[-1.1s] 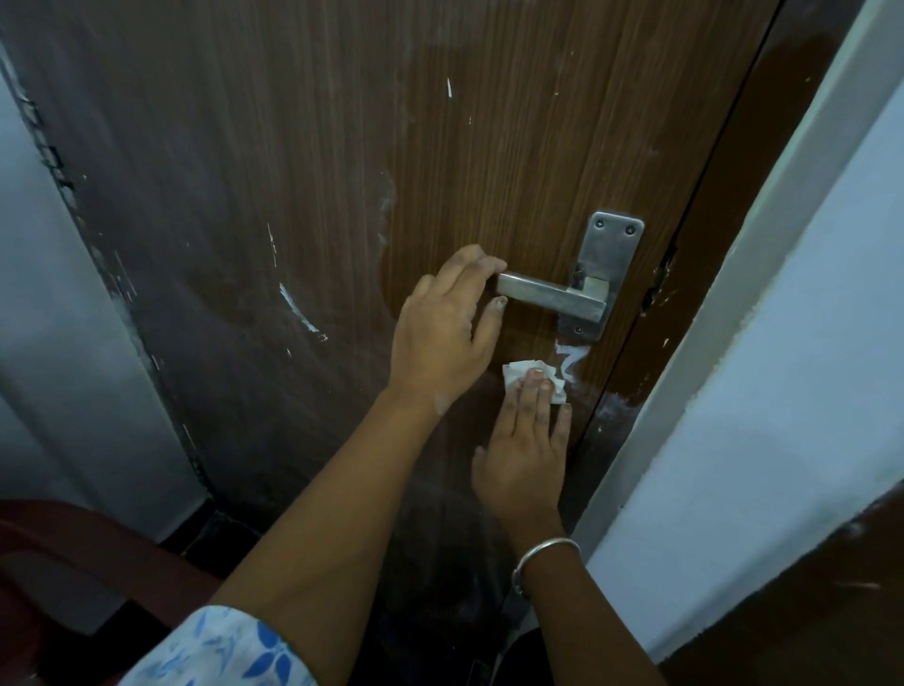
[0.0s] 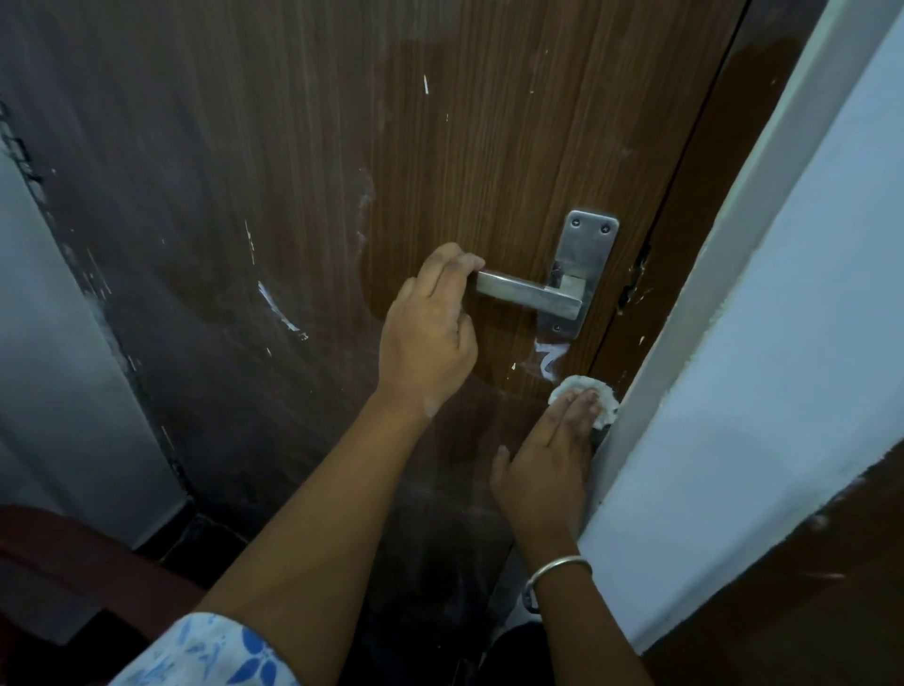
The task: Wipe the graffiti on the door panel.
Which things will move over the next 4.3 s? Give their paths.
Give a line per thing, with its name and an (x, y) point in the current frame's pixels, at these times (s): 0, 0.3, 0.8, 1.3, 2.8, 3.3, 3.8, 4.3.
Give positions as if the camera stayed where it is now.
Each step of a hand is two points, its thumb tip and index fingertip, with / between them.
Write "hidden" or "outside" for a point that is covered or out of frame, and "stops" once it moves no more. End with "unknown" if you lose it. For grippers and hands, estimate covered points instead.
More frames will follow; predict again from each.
white wet wipe: (583, 400) (531, 378) (528, 359) (564, 353) (623, 307) (627, 85) (422, 125) (723, 22)
left hand: (454, 307)/(477, 262) (452, 307)/(479, 264) (455, 309)/(480, 264) (452, 310)/(479, 266) (456, 311)/(482, 265) (450, 303)/(480, 257) (401, 261)/(416, 212) (407, 253)/(423, 201)
right hand: (498, 446)/(573, 392) (479, 443)/(518, 379) (479, 432)/(515, 362) (480, 401)/(541, 345) (564, 364)/(604, 301) (542, 177)/(601, 81) (416, 181)/(394, 119) (666, 101)/(717, 29)

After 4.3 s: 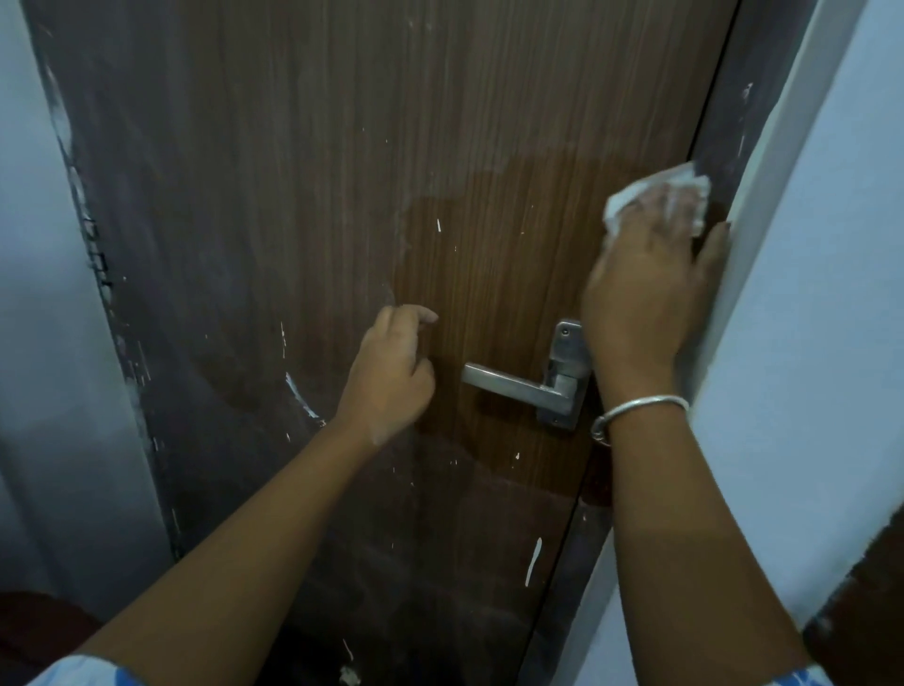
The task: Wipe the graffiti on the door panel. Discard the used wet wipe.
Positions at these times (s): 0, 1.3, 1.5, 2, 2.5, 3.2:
white wet wipe: (657, 201) outside outside outside hidden outside
left hand: (419, 357)/(434, 314) outside outside outside unknown
right hand: (628, 242)/(660, 194) outside outside outside unknown

